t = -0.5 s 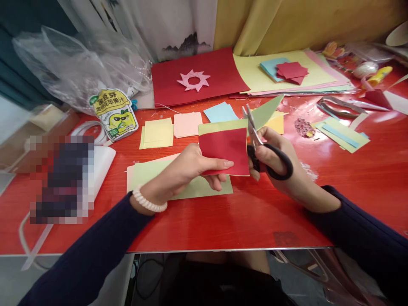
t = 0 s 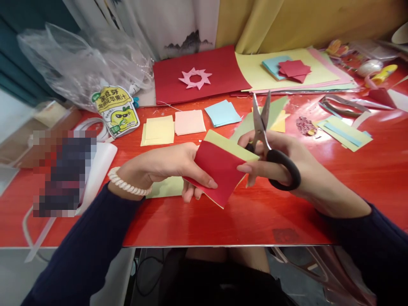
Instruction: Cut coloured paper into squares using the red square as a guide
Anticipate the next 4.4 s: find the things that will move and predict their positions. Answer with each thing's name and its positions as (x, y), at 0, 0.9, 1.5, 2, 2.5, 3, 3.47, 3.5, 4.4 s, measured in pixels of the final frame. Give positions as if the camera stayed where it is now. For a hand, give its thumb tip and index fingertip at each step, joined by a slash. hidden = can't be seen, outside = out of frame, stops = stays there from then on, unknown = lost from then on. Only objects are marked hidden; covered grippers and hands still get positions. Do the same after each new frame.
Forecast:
black-handled scissors: (265, 146) (291, 133) (253, 152) stops
red paper square: (218, 172) (225, 135) (196, 109) (208, 119) (207, 118) (207, 119) (206, 119) (206, 119) (215, 129)
thin yellow and green paper strips: (231, 146) (259, 115) (225, 89) (237, 101) (236, 101) (237, 102) (234, 102) (234, 102) (241, 112)
left hand: (222, 189)/(211, 191) (246, 141)/(246, 149) (220, 117)/(219, 137) (229, 127)/(227, 142) (229, 127)/(226, 148) (228, 128)/(226, 147) (226, 128)/(224, 141) (226, 128)/(224, 142) (234, 140)/(227, 161)
right hand: (237, 166)/(241, 152) (246, 142)/(260, 131) (238, 163)/(234, 161) (234, 164)/(235, 161) (236, 160)/(235, 161) (236, 161)/(236, 163) (233, 163)/(245, 167) (233, 163)/(244, 167) (231, 162)/(243, 156)

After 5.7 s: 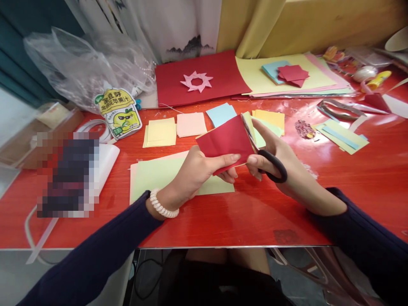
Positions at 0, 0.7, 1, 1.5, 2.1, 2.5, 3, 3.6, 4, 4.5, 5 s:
black-handled scissors: (258, 153) (271, 138) (271, 140) (246, 165) (237, 181) stops
red paper square: (226, 144) (217, 137) (225, 143) (198, 116) (214, 135) (211, 138) (190, 151) (194, 165) stops
small green paper squares: hidden hidden hidden hidden (236, 143) (241, 136) (263, 115) (244, 136) (246, 135) (250, 133) (245, 135)
single pale yellow paper square: hidden hidden hidden hidden hidden hidden (235, 116) (211, 132) (216, 131) (222, 129) (209, 119)
thin yellow and green paper strips: (250, 128) (235, 131) (230, 133) (222, 135) stops
left hand: (245, 156)/(242, 165) (235, 145)/(230, 157) (242, 153)/(239, 158) (192, 114)/(189, 111) (204, 116)/(199, 129) (206, 125)/(198, 126) (191, 141)/(180, 147) (209, 132)/(203, 130) (209, 133)/(207, 109) (202, 137)/(213, 105) (194, 112)/(196, 119)
right hand: (237, 159)/(250, 120) (258, 134)/(243, 131) (244, 152)/(248, 137) (246, 178)/(239, 150) (219, 138)/(211, 145) (225, 141)/(218, 134) (245, 125)/(243, 132) (227, 143)/(227, 143) (231, 138)/(226, 140) stops

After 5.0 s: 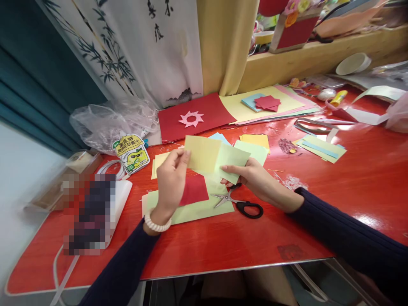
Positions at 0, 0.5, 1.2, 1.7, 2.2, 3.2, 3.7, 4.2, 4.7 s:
small green paper squares: (232, 162) (225, 159) (217, 168) (211, 169) (210, 169) (149, 132) (147, 149) (135, 155) (135, 155)
single pale yellow paper square: (202, 154) (162, 158) (163, 163) (163, 163) (163, 163) (163, 163) (163, 163) hidden hidden
left hand: (190, 151)/(193, 154) (155, 157)/(153, 157) (206, 163)/(210, 164) (209, 166)/(206, 167) (208, 169)/(206, 172) (227, 201)/(231, 198) (224, 199)/(228, 197) (156, 165)/(151, 162) (169, 167)/(165, 168)
right hand: (221, 167)/(220, 168) (226, 161)/(228, 161) (217, 172)/(215, 167) (221, 168)/(219, 162) (222, 168)/(224, 172) (176, 128)/(179, 128) (170, 143)/(174, 138) unknown

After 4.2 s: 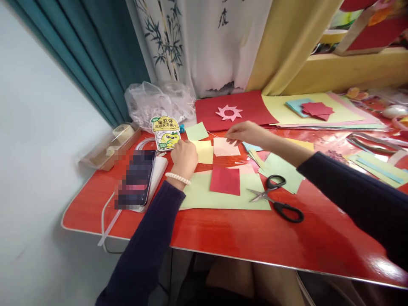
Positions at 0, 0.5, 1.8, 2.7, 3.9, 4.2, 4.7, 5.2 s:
stack of pale yellow paper squares: (203, 152) (201, 152) (206, 146) (199, 134) (197, 143) (198, 139) (202, 144) (200, 153)
left hand: (193, 149)/(187, 146) (203, 153)/(198, 154) (210, 146)/(208, 145) (190, 140)/(190, 122) (189, 141)/(200, 132) (191, 140)/(196, 123) (194, 146)/(206, 135) (196, 150)/(199, 143)

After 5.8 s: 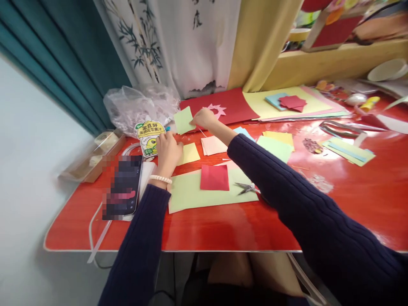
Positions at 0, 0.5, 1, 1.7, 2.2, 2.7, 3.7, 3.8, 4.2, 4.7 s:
small green paper squares: (184, 121) hidden hidden (315, 114) (310, 118) (312, 116) (316, 115) (316, 115) (320, 113) (326, 113)
stack of pale yellow paper squares: (188, 154) (188, 154) (188, 154) (188, 154) (190, 152) (188, 150) (185, 145) stops
stack of light blue paper squares: (243, 133) (243, 133) (243, 133) (243, 133) (243, 133) (243, 133) (251, 136) (251, 135) (249, 135) (253, 137)
left hand: (178, 144)/(175, 136) (179, 143)/(176, 135) (217, 154)/(216, 134) (210, 155)/(215, 140) (187, 160)/(191, 144) unknown

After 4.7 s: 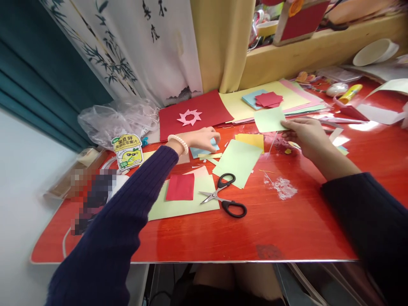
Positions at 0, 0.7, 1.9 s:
stack of pink paper squares: (184, 157) (177, 156) (174, 154)
left hand: (215, 152)/(217, 146) (196, 158)/(198, 138) (231, 144)/(239, 143)

